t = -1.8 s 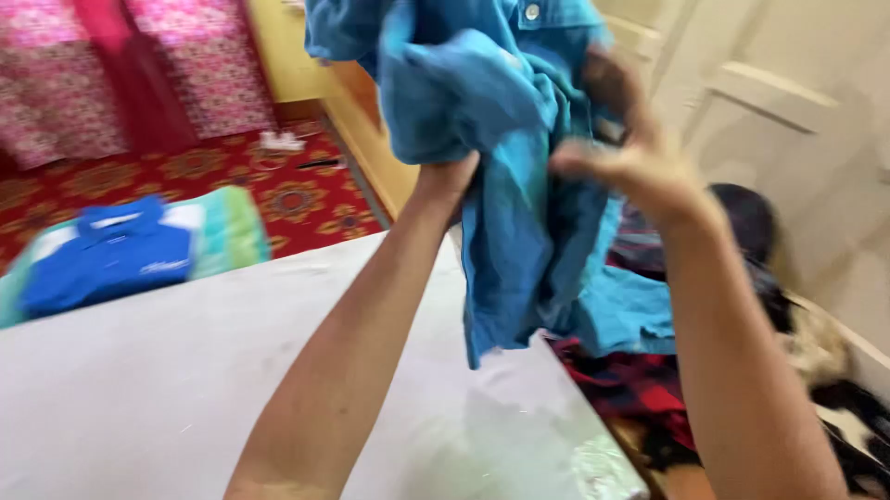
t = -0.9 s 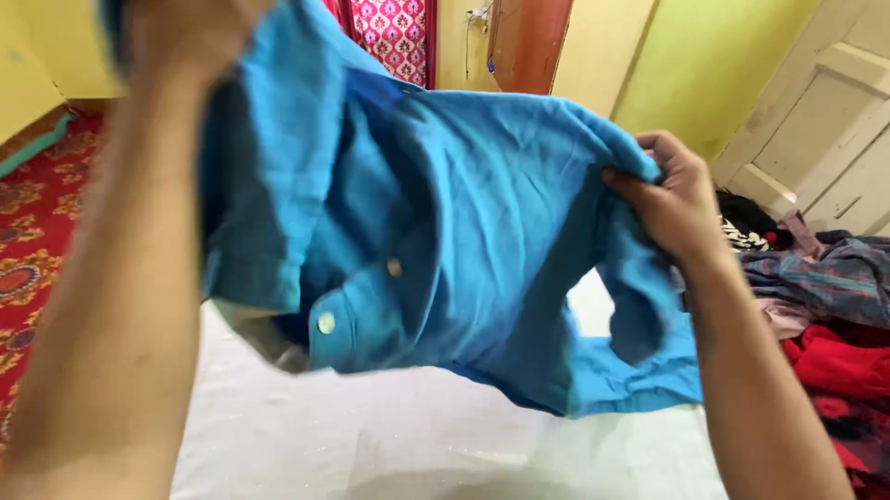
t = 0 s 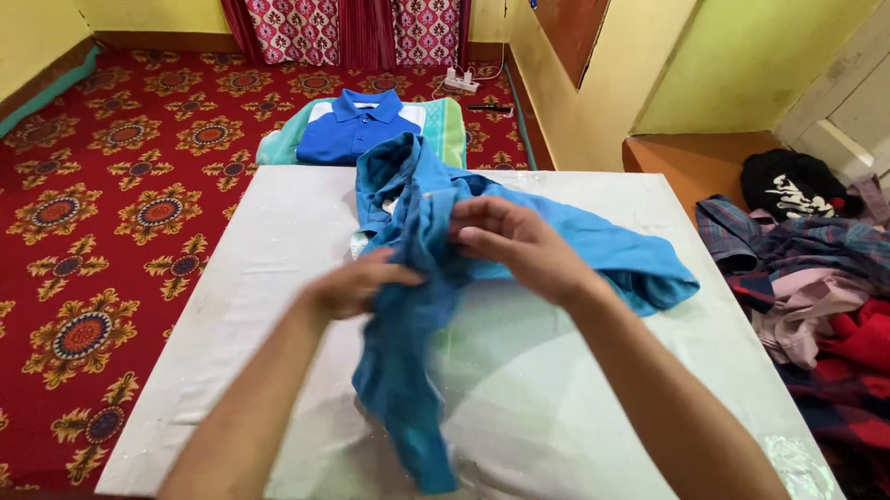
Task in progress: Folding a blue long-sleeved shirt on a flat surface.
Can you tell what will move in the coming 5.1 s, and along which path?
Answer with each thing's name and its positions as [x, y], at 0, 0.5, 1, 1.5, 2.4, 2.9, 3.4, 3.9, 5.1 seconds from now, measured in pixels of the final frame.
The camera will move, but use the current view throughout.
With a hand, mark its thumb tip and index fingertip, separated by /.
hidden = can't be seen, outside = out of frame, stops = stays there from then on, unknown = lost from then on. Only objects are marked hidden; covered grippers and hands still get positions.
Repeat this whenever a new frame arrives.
blue long-sleeved button-up shirt: [466, 243] [470, 276] [457, 249] [486, 189] [479, 298] [475, 293] [475, 288] [474, 289] [463, 332]
left hand: [398, 301]/[428, 283] [354, 272]/[352, 289] [306, 219]/[326, 207] [236, 181]/[258, 183] [254, 350]/[248, 378] [312, 275]/[312, 276] [294, 429]/[279, 372] [304, 319]/[285, 354] [337, 231]/[334, 221]
right hand: [474, 233]/[459, 221] [630, 342]/[648, 284] [688, 223]/[668, 226] [778, 209]/[772, 221] [653, 303]/[660, 303] [654, 277]/[635, 288] [634, 344]/[620, 317] [648, 315]/[637, 300] [618, 214]/[609, 214]

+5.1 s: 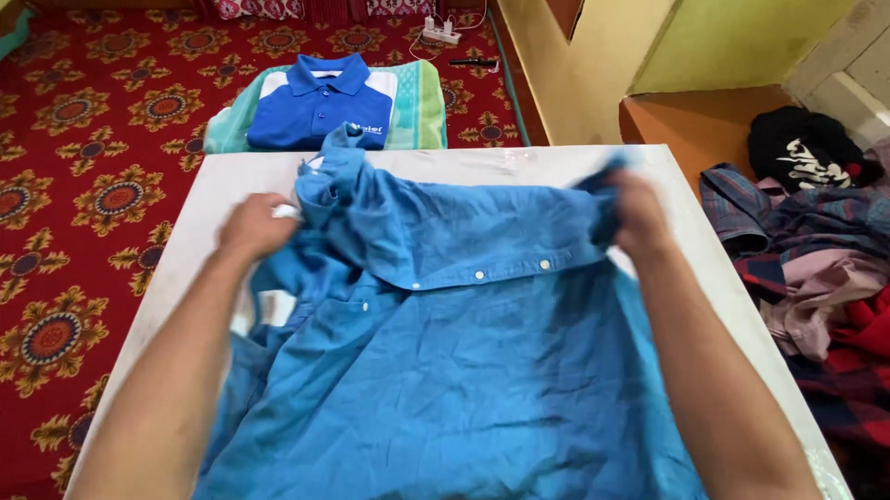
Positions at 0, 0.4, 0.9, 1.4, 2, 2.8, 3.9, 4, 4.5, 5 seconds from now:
blue long-sleeved button-up shirt: [445, 326] [447, 320] [440, 310] [447, 299] [429, 292] [426, 288] [417, 291] stops
left hand: [297, 222]/[293, 211] [291, 178]/[270, 191] [248, 90]/[244, 76] [333, 134]/[274, 115] [260, 149]/[257, 145] [178, 290]/[143, 276] [168, 348]/[128, 353] [171, 374]/[119, 356] [178, 388]/[113, 340] [170, 337]/[101, 315]
right hand: [611, 186]/[601, 186] [614, 196]/[606, 174] [538, 254]/[523, 246] [601, 167]/[597, 158] [613, 130]/[620, 128] [600, 281]/[596, 252] [660, 305]/[677, 267] [678, 289]/[691, 263] [640, 390]/[699, 305] [671, 251]/[682, 239]

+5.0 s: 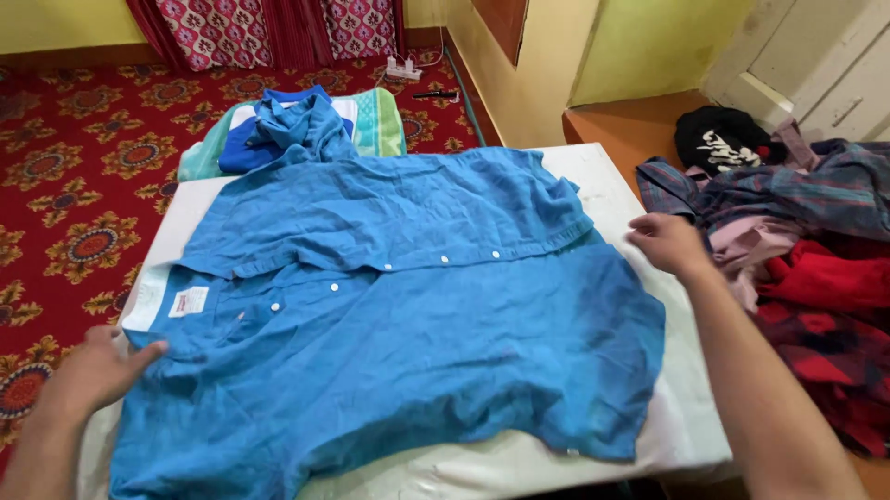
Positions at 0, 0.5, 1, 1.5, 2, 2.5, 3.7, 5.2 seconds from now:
blue long-sleeved button-up shirt: [396, 292] [410, 284] [415, 280] [415, 280] [412, 278] [414, 279] [411, 276] [419, 272]
left hand: [169, 354]/[103, 338] [148, 310]/[117, 297] [361, 270]/[352, 268] [356, 266]/[353, 269] [356, 268]/[354, 272] [353, 265]/[355, 263] [296, 283]/[284, 275] [289, 275]/[293, 274]
right hand: [623, 239]/[633, 228] [621, 216]/[629, 198] [366, 264]/[358, 253] [351, 251]/[359, 251] [354, 257]/[358, 255] [359, 252]/[358, 252] [341, 280]/[342, 258] [302, 271]/[299, 265]

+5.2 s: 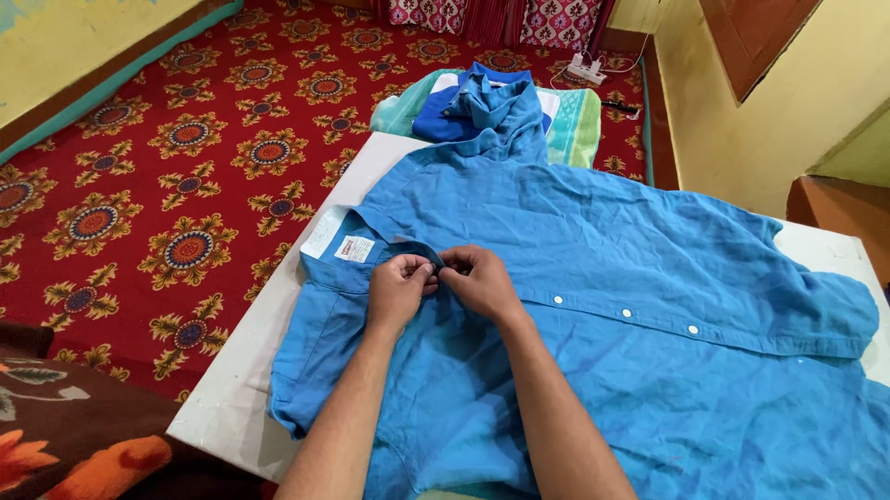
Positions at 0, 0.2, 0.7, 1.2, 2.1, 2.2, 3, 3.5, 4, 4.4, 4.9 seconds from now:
blue long-sleeved button-up shirt: [559, 312] [558, 310] [557, 310] [556, 313] [560, 305] [560, 304] [561, 307] [562, 307] [562, 306] [562, 309] [548, 329]
left hand: [429, 264]/[431, 264] [429, 263]/[433, 262] [427, 263]/[428, 260] [423, 264]/[404, 251] [401, 257]/[394, 256] [397, 248]/[392, 254] [395, 249]/[398, 257] [393, 253]/[392, 264] [391, 248]/[391, 256] [388, 253]/[379, 241] [346, 330]/[332, 281]
right hand: [445, 266]/[442, 258] [444, 264]/[445, 256] [448, 269]/[439, 259] [431, 273]/[433, 265] [414, 231]/[417, 238] [411, 239]/[412, 248] [405, 245]/[408, 247] [398, 260]/[401, 252] [392, 259]/[398, 251] [411, 269]/[414, 241] [749, 479]/[779, 439]

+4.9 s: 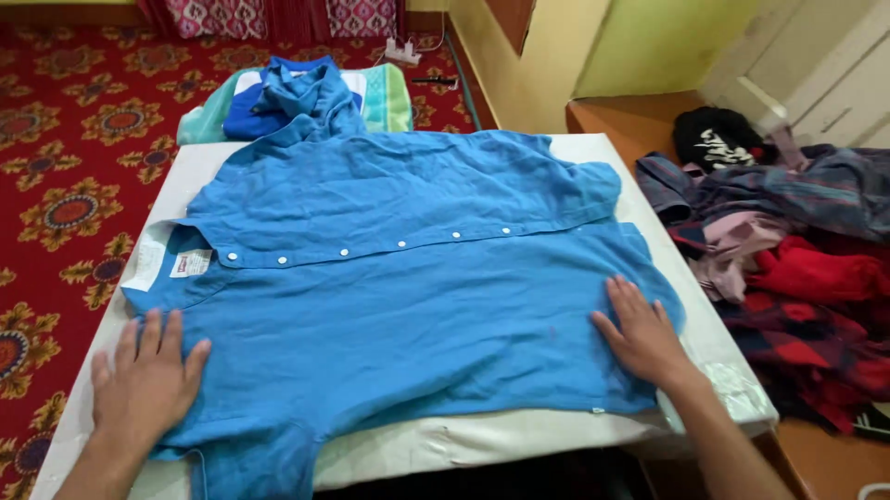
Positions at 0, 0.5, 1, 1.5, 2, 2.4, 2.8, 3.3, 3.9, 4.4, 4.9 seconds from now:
blue long-sleeved button-up shirt: [410, 271] [403, 275] [396, 276] [397, 271] [402, 302] [404, 298] [399, 288] [394, 256] [402, 267] stops
left hand: [220, 347]/[187, 307] outside/[309, 444] [200, 369]/[175, 347] [140, 266]/[110, 244] [232, 164]/[227, 166] [290, 131]/[244, 126] [272, 116]/[246, 96] [241, 321]/[218, 278] [181, 389]/[150, 393] [195, 416]/[148, 392] [298, 354]/[273, 309]
right hand: [587, 322]/[598, 285] [626, 401]/[610, 394] [554, 328]/[544, 320] [579, 188]/[578, 182] [557, 160]/[555, 153] [560, 134]/[559, 128] [566, 141]/[571, 131] [582, 267]/[594, 231] [607, 389]/[578, 373] [629, 390]/[614, 387] [517, 320]/[527, 278]

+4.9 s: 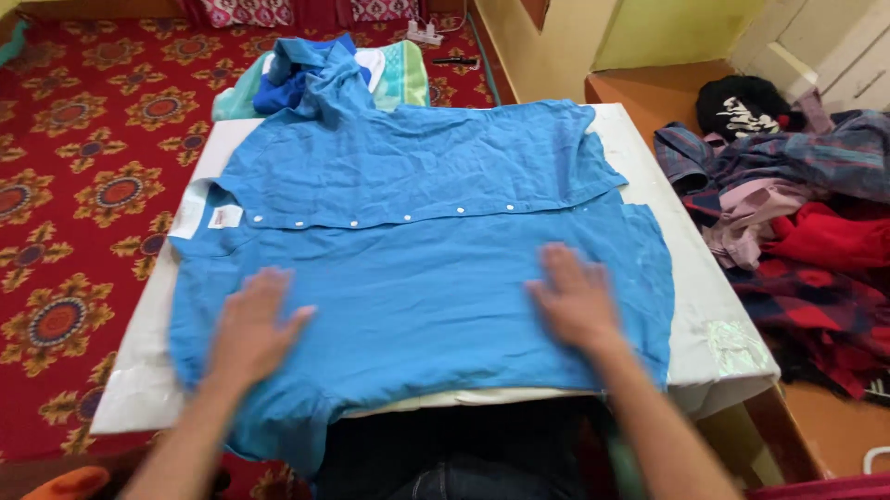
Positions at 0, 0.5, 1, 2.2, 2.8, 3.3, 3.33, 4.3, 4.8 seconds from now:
blue long-sleeved button-up shirt: [414, 239] [414, 239] [421, 241] [419, 239] [414, 249] [417, 258] [417, 257] [410, 249] [413, 235]
left hand: [317, 311]/[296, 269] [333, 279]/[310, 238] [353, 321]/[334, 276] [241, 292]/[210, 255] [281, 182]/[262, 157] [292, 165]/[270, 144] [276, 166]/[255, 146] [322, 184]/[304, 154] [433, 195]/[419, 152]
right hand: [529, 291]/[543, 250] [504, 259]/[516, 220] [491, 326]/[495, 281] [591, 271]/[613, 232] [545, 169]/[561, 144] [519, 146]/[533, 121] [541, 142]/[556, 119] [513, 173]/[519, 147] [610, 165]/[611, 174]

